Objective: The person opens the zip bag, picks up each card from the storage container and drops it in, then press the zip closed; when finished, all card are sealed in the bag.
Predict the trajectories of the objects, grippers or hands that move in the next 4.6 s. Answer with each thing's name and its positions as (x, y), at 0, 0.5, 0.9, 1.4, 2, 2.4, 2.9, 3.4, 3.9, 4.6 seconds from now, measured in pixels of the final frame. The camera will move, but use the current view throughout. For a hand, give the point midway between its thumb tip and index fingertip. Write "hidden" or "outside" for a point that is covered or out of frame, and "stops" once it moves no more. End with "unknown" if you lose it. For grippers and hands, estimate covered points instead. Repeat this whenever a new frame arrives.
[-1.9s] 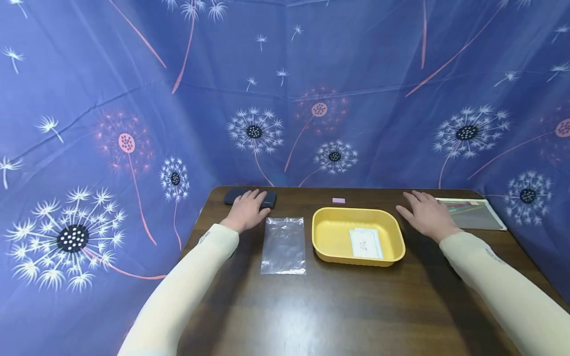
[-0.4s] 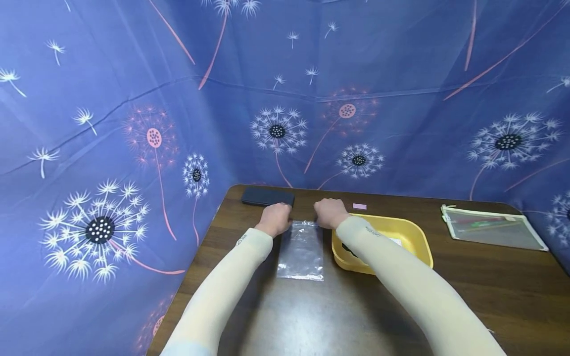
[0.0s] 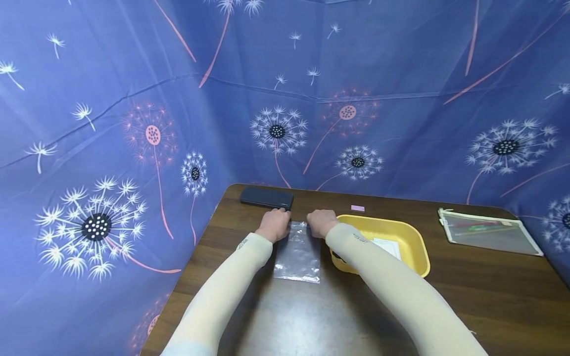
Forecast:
clear plastic zip bag: (298, 251) (297, 253) (298, 246) (305, 240) (313, 234) (311, 234) (311, 234) (311, 228) (311, 226) (306, 226)
left hand: (293, 224) (292, 224) (290, 218) (298, 211) (305, 212) (304, 215) (308, 221) (316, 230) (317, 235) (308, 232)
right hand: (320, 228) (319, 227) (323, 222) (328, 221) (337, 232) (336, 241) (336, 244) (337, 245) (332, 250) (317, 254)

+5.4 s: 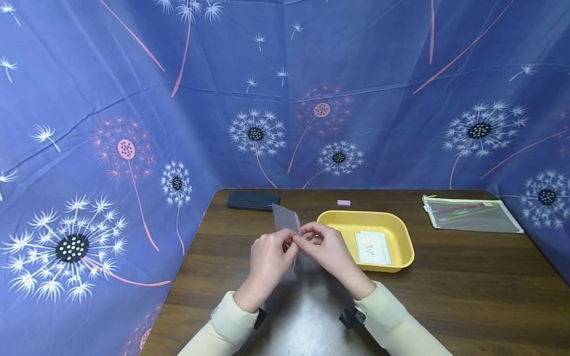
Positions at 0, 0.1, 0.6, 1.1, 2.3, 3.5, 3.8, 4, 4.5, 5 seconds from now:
clear plastic zip bag: (287, 223) (287, 223) (288, 224) (283, 226) (294, 236) (297, 232) (296, 238) (296, 240) (298, 239) (301, 239)
left hand: (303, 241) (303, 241) (301, 240) (294, 241) (291, 242) (285, 247) (278, 247) (275, 247) (277, 241) (290, 239)
right hand: (300, 239) (301, 239) (303, 239) (310, 239) (314, 231) (322, 234) (325, 239) (327, 243) (326, 243) (324, 239)

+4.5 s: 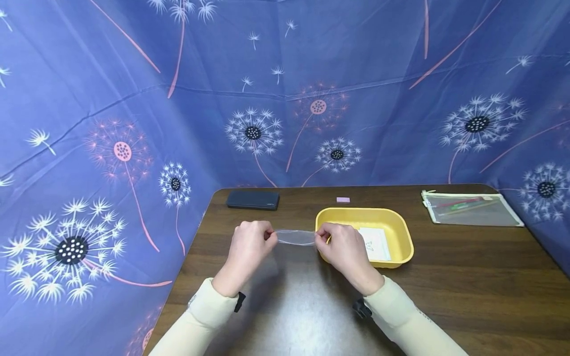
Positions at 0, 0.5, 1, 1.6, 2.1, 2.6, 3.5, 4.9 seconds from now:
left hand: (275, 239) (288, 237) (289, 233) stops
right hand: (324, 240) (322, 237) (328, 236) (347, 224) (370, 215) (377, 234) (375, 242) (386, 227)

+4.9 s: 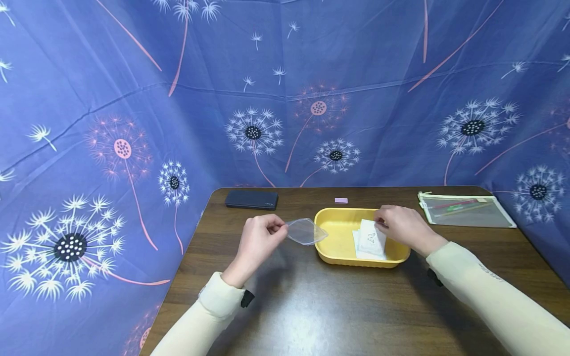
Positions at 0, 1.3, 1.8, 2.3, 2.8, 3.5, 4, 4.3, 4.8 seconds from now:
white paper card: (372, 237) (356, 213) (338, 205) (320, 219) (310, 230) (304, 231) stops
right hand: (384, 227) (378, 213) (364, 208) (347, 221) (332, 232) (319, 234) (321, 233) (331, 227) (353, 220)

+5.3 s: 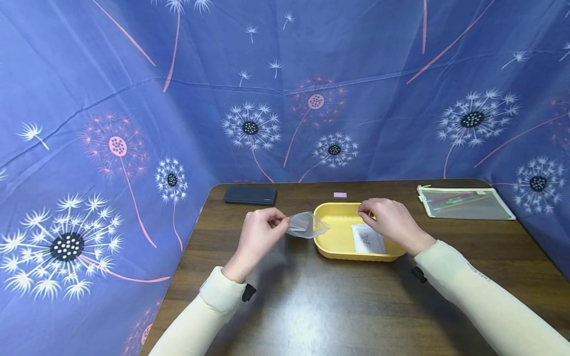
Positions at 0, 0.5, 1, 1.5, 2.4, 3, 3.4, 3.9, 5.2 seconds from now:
white paper card: (367, 238) (367, 238) (367, 238) (366, 237) (371, 235) (370, 228) (366, 226) (354, 211) (310, 227)
right hand: (368, 215) (375, 224) (372, 235) (374, 235) (379, 226) (378, 223) (376, 221) (370, 209) (331, 228)

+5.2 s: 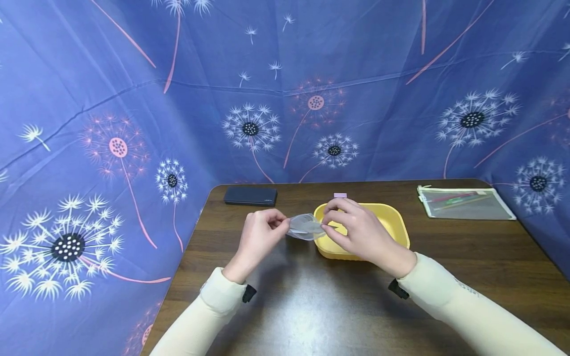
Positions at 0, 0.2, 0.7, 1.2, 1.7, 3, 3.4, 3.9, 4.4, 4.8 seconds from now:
right hand: (331, 228) (326, 230) (319, 232) (318, 232) (328, 221) (370, 226) (371, 234) (373, 238) (375, 234) (377, 229)

